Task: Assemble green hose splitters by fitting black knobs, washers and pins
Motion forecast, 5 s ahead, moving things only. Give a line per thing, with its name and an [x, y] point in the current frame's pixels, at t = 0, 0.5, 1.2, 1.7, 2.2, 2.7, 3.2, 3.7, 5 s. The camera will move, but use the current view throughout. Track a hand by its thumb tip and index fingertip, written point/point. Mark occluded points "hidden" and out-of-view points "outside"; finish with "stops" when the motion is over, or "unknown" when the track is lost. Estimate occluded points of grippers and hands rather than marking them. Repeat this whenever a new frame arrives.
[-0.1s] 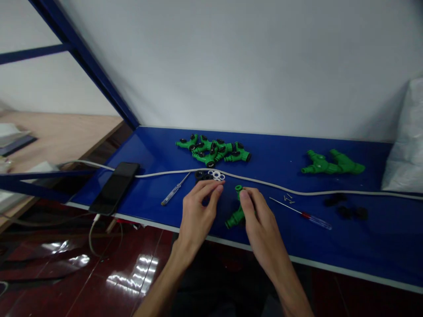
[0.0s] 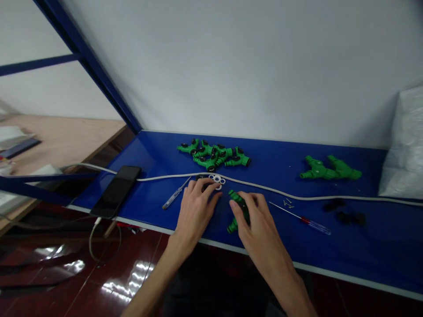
green hose splitter: [239, 210] [244, 227] [242, 213] [245, 204] [243, 205] [239, 204] [246, 205] [250, 205] [253, 212]
white washer: hidden [233, 198] [233, 214] [239, 209] [243, 214] [245, 213] [248, 212] [245, 205] hidden
black threaded adapter ring: hidden hidden hidden hidden hidden hidden hidden [228, 197] [237, 209]
left hand: [220, 191]/[223, 185] [233, 203]/[232, 197] [234, 208]/[231, 209] [239, 206]/[243, 198] [242, 213]/[237, 198] [239, 214]/[235, 198] [204, 193]/[203, 188] [225, 193]/[224, 192] [239, 209]/[229, 209]
right hand: [234, 201]/[233, 194] [243, 206]/[240, 195] [238, 218]/[237, 201] [246, 215]/[241, 198] [245, 214]/[241, 201] [241, 218]/[231, 205] [249, 213]/[238, 192] [248, 216]/[245, 190] [243, 222]/[256, 195]

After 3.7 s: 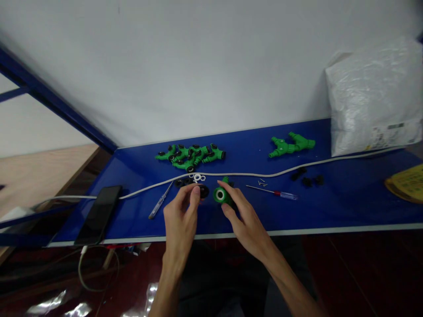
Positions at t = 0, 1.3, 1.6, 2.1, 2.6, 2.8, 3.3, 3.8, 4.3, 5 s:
green hose splitter: [224, 193] [227, 198] [229, 199] [225, 204] [227, 201] [228, 201] [230, 197] [237, 197] stops
black threaded adapter ring: [203, 191] [213, 200] [213, 200] [210, 205] [213, 201] [213, 201] [217, 198] [227, 193] [227, 195] [229, 201]
white washer: hidden hidden hidden hidden hidden hidden hidden [205, 184] [222, 190] [229, 201]
left hand: [199, 188]/[201, 188] [214, 199]/[208, 202] [214, 203]/[213, 202] [210, 195]/[209, 215] [196, 199]/[202, 191] [216, 205]/[215, 196] [208, 200]/[211, 188] [206, 186]/[206, 187] [222, 186]/[223, 186] [230, 198]/[232, 190]
right hand: [224, 204]/[218, 181] [220, 210]/[227, 183] [221, 209]/[227, 183] [220, 214]/[224, 190] [219, 211]/[227, 185] [220, 211]/[226, 184] [223, 204]/[230, 182] [234, 193]/[235, 180] [237, 192]/[235, 179] [236, 197]/[234, 179]

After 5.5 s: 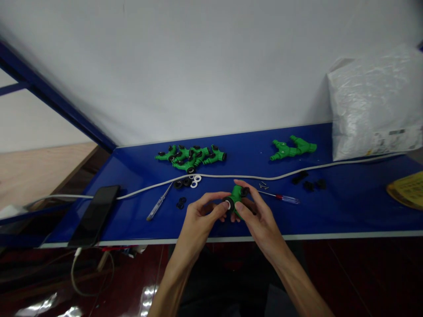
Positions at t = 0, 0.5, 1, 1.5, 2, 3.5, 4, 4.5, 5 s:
green hose splitter: [237, 199] [238, 201] [237, 201] [238, 197] [242, 151] [226, 161] stops
green hose splitter: [284, 151] [284, 151] [284, 151] [284, 151] [284, 151] [244, 181] [228, 188] [224, 190] [226, 196]
black threaded adapter ring: [229, 203] [231, 206] [229, 207] [229, 206] hidden [221, 165] stops
white washer: [227, 204] [230, 206] hidden hidden hidden [221, 165] stops
left hand: [232, 202]/[231, 195] [235, 205]/[234, 198] [231, 205]/[233, 197] [228, 203]/[232, 196] [199, 192]/[201, 178] [231, 189]/[227, 173] [226, 192]/[231, 192] [224, 188]/[230, 186] [227, 190]/[229, 181]
right hand: [237, 203]/[236, 183] [238, 204]/[236, 183] [238, 206]/[237, 183] [234, 207]/[237, 183] [233, 153]/[238, 141] [250, 192]/[244, 176] unknown

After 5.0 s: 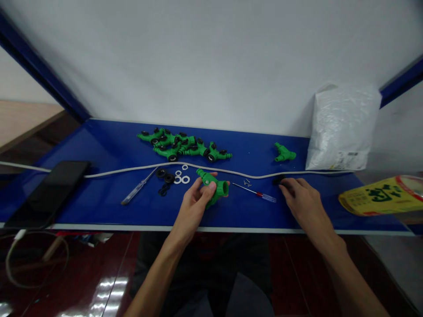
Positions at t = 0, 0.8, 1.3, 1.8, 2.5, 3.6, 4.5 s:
green hose splitter: [212, 188] [216, 197] [216, 201] [214, 204] [214, 201] [215, 200] [213, 204]
black knob: hidden [244, 191] [233, 192] [227, 193] [220, 193] [219, 193] hidden
left hand: [217, 180]/[218, 172] [223, 208]/[214, 183] [224, 213]/[216, 190] [223, 214]/[217, 194] [219, 211]/[216, 193] [226, 201]/[227, 189] [224, 203]/[226, 192]
right hand: [281, 184]/[279, 183] [244, 198]/[241, 184] [232, 196]/[231, 189] [231, 191]/[213, 199] [277, 177]/[272, 176] [248, 184]/[248, 186] [219, 191]/[227, 189]

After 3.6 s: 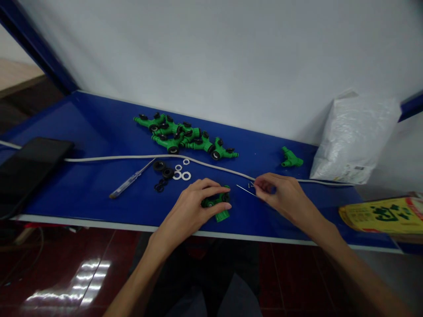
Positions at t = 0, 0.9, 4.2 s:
right hand: [254, 188]/[253, 191] [227, 196]/[234, 193] unknown

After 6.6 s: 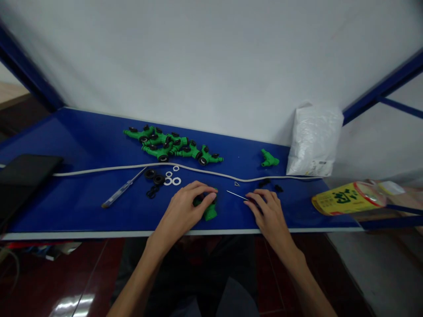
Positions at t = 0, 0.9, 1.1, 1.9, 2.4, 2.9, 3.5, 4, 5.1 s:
black knob: hidden hidden [243, 197] [215, 198] [208, 202] [202, 204] stops
screwdriver with red and clear handle: [245, 199] [231, 211] stops
small silver screw: hidden hidden hidden hidden hidden hidden hidden [231, 187] [186, 214]
left hand: [217, 195]/[220, 194] [205, 224]/[194, 198] [212, 226]/[197, 195] [207, 222]/[195, 198] [202, 221]/[195, 198] [204, 220]/[196, 197] [207, 221]/[197, 197] [202, 216]/[202, 200] [182, 213]/[184, 199]
right hand: [250, 203]/[247, 197] [256, 188]/[252, 183] [245, 200]/[244, 192] [213, 202]/[213, 199] [197, 210]/[198, 207] [210, 205]/[210, 196] [237, 187]/[236, 187] [229, 187]/[232, 187] [225, 207]/[225, 208]

